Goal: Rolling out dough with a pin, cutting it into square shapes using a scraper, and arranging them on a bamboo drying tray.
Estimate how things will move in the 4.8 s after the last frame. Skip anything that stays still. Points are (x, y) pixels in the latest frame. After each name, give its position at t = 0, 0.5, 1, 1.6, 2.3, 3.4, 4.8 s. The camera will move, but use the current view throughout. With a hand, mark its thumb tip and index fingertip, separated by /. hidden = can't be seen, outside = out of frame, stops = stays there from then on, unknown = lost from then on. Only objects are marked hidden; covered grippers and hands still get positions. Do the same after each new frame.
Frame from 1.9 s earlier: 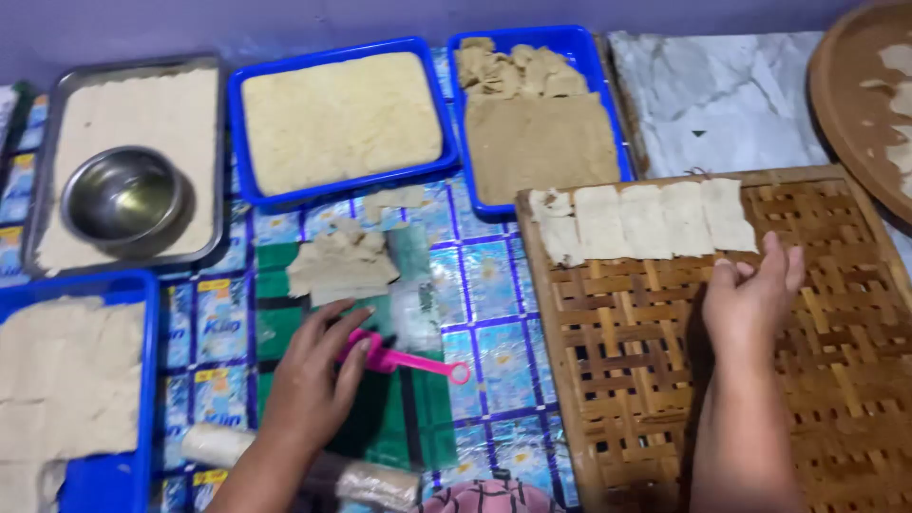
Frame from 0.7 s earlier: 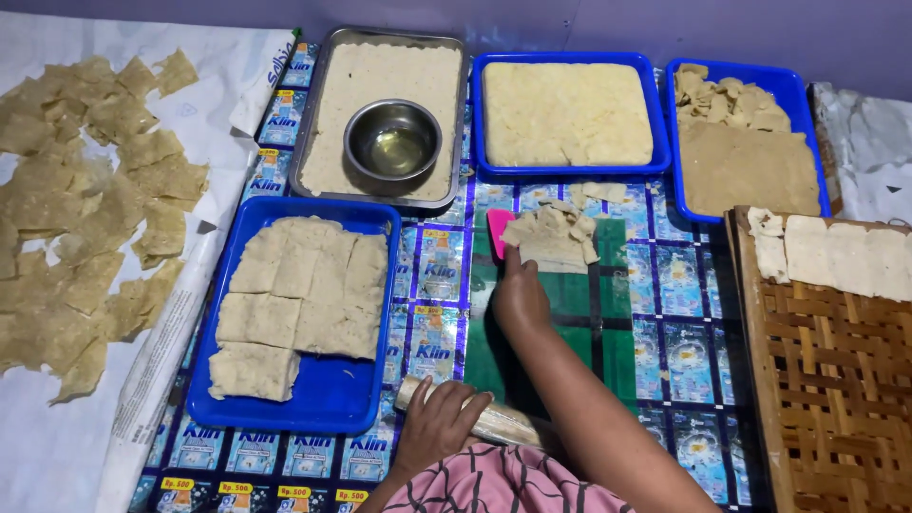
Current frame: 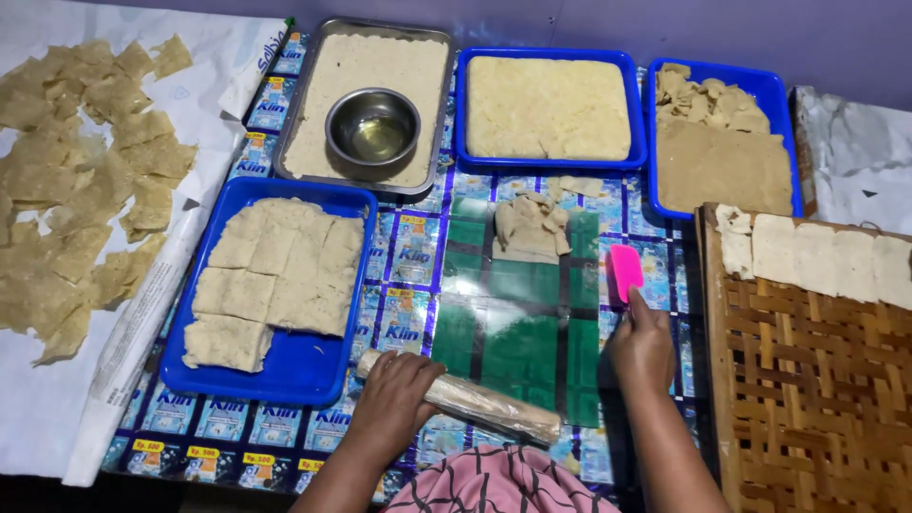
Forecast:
wooden rolling pin: (459, 398) (537, 269) (557, 215) (546, 234) (540, 254) (537, 274) (547, 294)
pink plastic scraper: (627, 278) hidden hidden (651, 288) stops
ragged sheet of dough: (530, 229) (530, 229) (545, 240) (543, 223) (539, 233) (537, 244) (536, 254)
left hand: (433, 407)/(440, 366) (507, 290)/(503, 252) (511, 193)/(502, 196) (503, 217)/(496, 213) (503, 245)/(496, 214) (495, 266)/(488, 233) (498, 304)/(506, 281)
right hand: (628, 323)/(631, 294) (586, 254)/(604, 263) (607, 217)/(613, 224) (596, 222)/(605, 222) (573, 258)/(589, 222) (574, 280)/(596, 245) (594, 201)/(606, 197)

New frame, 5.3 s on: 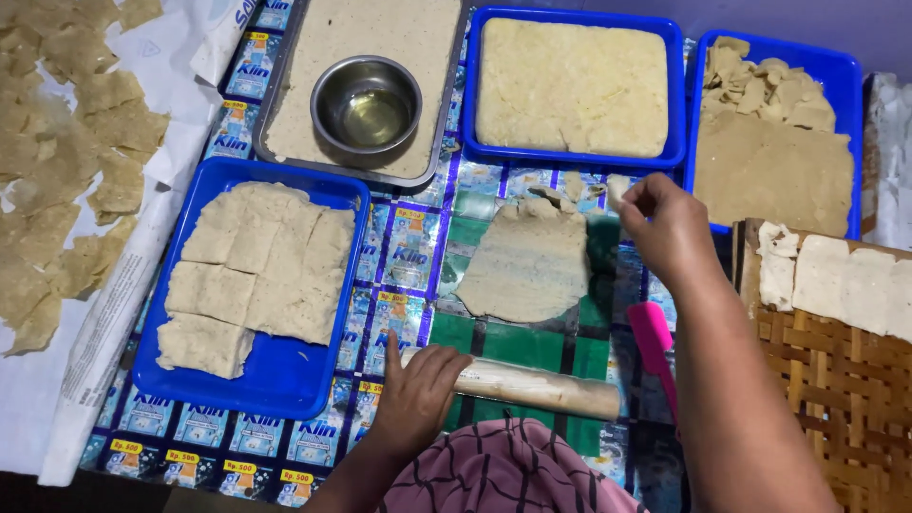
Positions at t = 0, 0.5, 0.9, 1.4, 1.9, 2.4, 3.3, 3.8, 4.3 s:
wooden rolling pin: (513, 383) (498, 376) (528, 283) (515, 292) (516, 280) (511, 285) (512, 283) (490, 308) (517, 268)
ragged sheet of dough: (526, 262) (526, 262) (533, 249) (521, 257) (519, 251) (521, 252) (517, 248) (501, 258) (512, 286)
left hand: (457, 384)/(466, 356) (436, 385)/(448, 351) (481, 287)/(494, 256) (483, 289)/(478, 250) (485, 267)/(474, 228) (480, 275)/(466, 236) (457, 230)/(452, 194) (437, 294)/(429, 254) (467, 189)/(457, 150)
right hand: (622, 207)/(630, 214) (586, 319)/(585, 292) (586, 259)/(587, 246) (567, 280)/(589, 243) (562, 255)/(592, 223) (557, 268)/(593, 233) (571, 227)/(590, 202) (547, 298)/(568, 261) (577, 191)/(609, 158)

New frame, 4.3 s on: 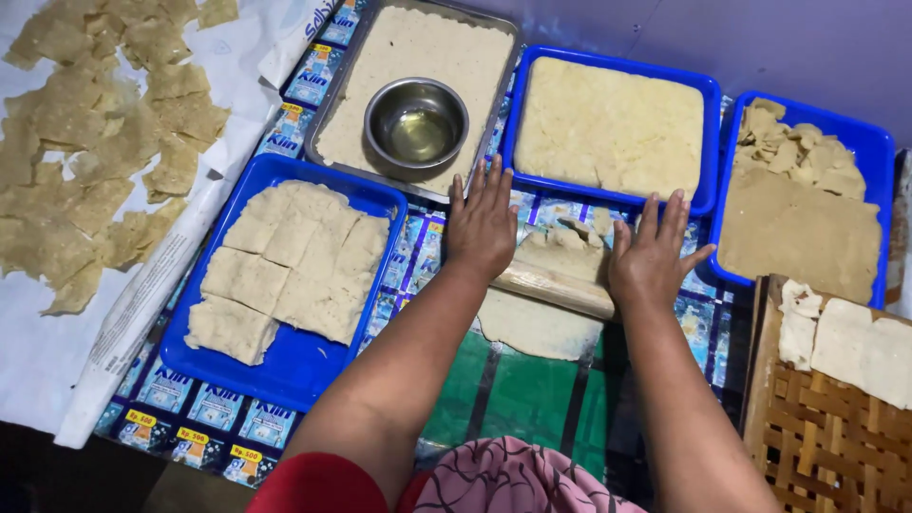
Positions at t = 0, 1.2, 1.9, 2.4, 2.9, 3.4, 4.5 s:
wooden rolling pin: (553, 289) (543, 336) (544, 309) (541, 341) (552, 388) (487, 416) (486, 414)
pink plastic scraper: (692, 390) (692, 390) (692, 390) (692, 390) (664, 384) (614, 369) (594, 365)
ragged sheet of dough: (546, 306) (553, 289) (557, 273) (551, 289) (534, 297) stops
left hand: (514, 208)/(508, 170) (498, 335)/(504, 305) (511, 301)/(509, 265) (506, 326)/(503, 284) (486, 367)/(510, 341) (445, 417)/(447, 379) (449, 413)/(448, 379)
right hand: (619, 222)/(654, 194) (593, 372)/(602, 329) (586, 320)/(611, 283) (590, 334)/(609, 298) (656, 419)/(672, 389) (630, 369)/(631, 351) (622, 362)/(625, 359)

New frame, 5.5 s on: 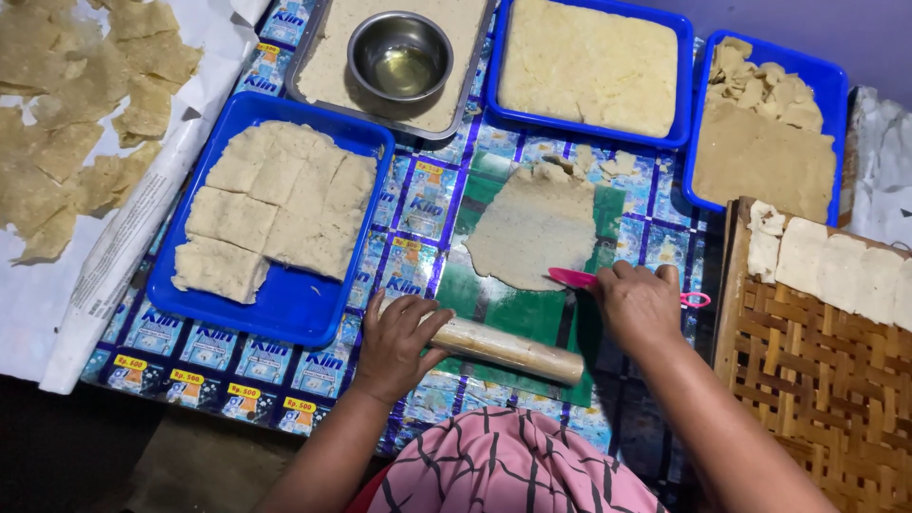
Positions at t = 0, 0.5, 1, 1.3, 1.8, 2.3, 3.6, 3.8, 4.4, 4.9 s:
wooden rolling pin: (484, 343) (489, 347) (488, 347) (488, 346) (485, 347) (491, 352) (497, 366) (495, 367) (496, 371) (483, 364)
pink plastic scraper: (581, 281) (528, 262) (599, 298) (589, 304) (524, 294) (524, 226) (593, 311) (594, 302) (595, 263) (524, 294)
left hand: (450, 346)/(452, 312) (451, 348)/(450, 313) (451, 350)/(452, 314) (451, 348)/(454, 314) (453, 350)/(450, 316) (454, 355)/(453, 320) (475, 373)/(468, 335) (475, 375)/(468, 335) (468, 367)/(464, 339) (460, 355)/(464, 338)
right hand: (599, 287)/(606, 289) (547, 265)/(550, 267) (606, 295)/(626, 322) (598, 300)/(613, 323) (536, 283)/(552, 299) (550, 230)/(551, 235) (592, 334)/(593, 347) (591, 322)/(591, 339) (589, 286)/(593, 302) (524, 315)/(528, 330)

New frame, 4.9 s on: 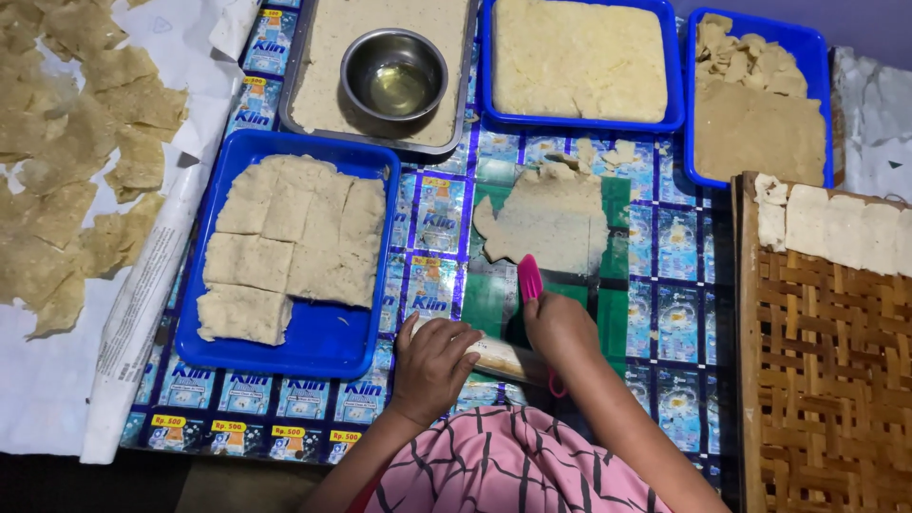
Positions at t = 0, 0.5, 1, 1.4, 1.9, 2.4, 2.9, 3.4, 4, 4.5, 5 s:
wooden rolling pin: (502, 358) (503, 359) (507, 363) (507, 362) (511, 367) (508, 365) (512, 369) (512, 369) (514, 368) (513, 368) (499, 387)
pink plastic scraper: (530, 282) (535, 246) (550, 265) (513, 246) (606, 203) (601, 281) (625, 192) (614, 249) (596, 242) (543, 226) (604, 286)
right hand: (534, 304)/(539, 317) (528, 260)/(535, 278) (570, 286)/(566, 261) (539, 255)/(531, 238) (617, 227)/(615, 206) (630, 310)/(621, 292) (672, 204)/(657, 202) (655, 256)/(658, 251) (637, 246)/(639, 244) (576, 227)/(581, 229) (617, 299)/(608, 317)

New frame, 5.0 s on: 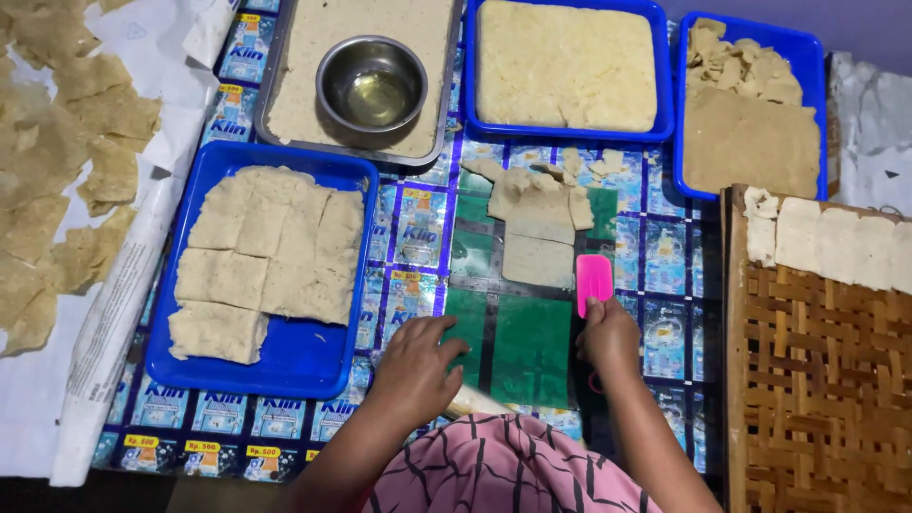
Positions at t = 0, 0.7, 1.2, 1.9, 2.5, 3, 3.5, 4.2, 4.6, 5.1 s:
pink plastic scraper: (594, 285) (577, 273) (600, 284) (567, 279) (575, 269) (672, 245) stops
square-cut dough piece: (537, 262) (550, 264) (555, 264) (514, 259) (485, 243) (540, 253) (812, 272) outside outside outside
left hand: (457, 370)/(460, 350) (545, 242)/(549, 251) (558, 262)/(548, 257) (494, 256)/(493, 247) (463, 237)/(459, 227) (543, 234)/(546, 232) (794, 239)/(795, 230) outside outside outside
right hand: (595, 303)/(587, 321) (569, 297)/(577, 306) (580, 301)/(579, 321) (558, 296)/(550, 313) (566, 288)/(567, 302) (579, 247)/(531, 249) (856, 299)/(856, 295) outside outside outside

